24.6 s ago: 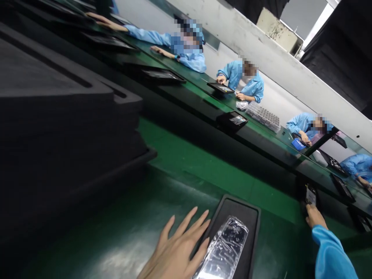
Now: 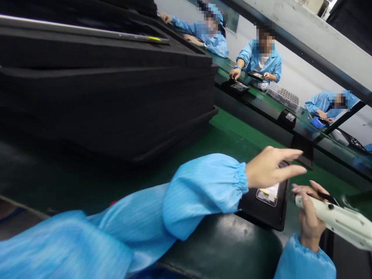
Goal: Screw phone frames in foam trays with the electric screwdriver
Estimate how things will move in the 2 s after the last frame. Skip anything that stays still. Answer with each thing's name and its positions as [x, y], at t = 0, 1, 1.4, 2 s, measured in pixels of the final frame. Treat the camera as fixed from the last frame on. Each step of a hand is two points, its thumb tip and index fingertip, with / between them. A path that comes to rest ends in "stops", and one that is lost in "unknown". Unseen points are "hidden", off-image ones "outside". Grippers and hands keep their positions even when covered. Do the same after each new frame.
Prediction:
phone with yellow tab: [271, 187] [272, 184] [263, 175] [269, 182]
white electric screwdriver: [337, 219] [316, 217] [325, 219] [325, 219]
left hand: [303, 173]/[302, 154] [281, 191]/[280, 164] [265, 167]/[267, 153] [258, 180]/[260, 167]
right hand: [302, 195]/[305, 183] [314, 202]/[313, 193] [314, 201]/[314, 193] [289, 189]/[288, 203]

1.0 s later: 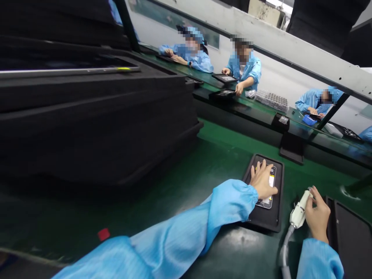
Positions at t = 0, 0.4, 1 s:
phone with yellow tab: [267, 186] [257, 179] [263, 184]
white electric screwdriver: [300, 210] [308, 211] [308, 211]
left hand: [276, 191]/[273, 165] [257, 170]/[258, 156] [250, 184]/[252, 171]
right hand: [311, 197]/[310, 188] [310, 196]/[310, 189] [283, 188]/[284, 203]

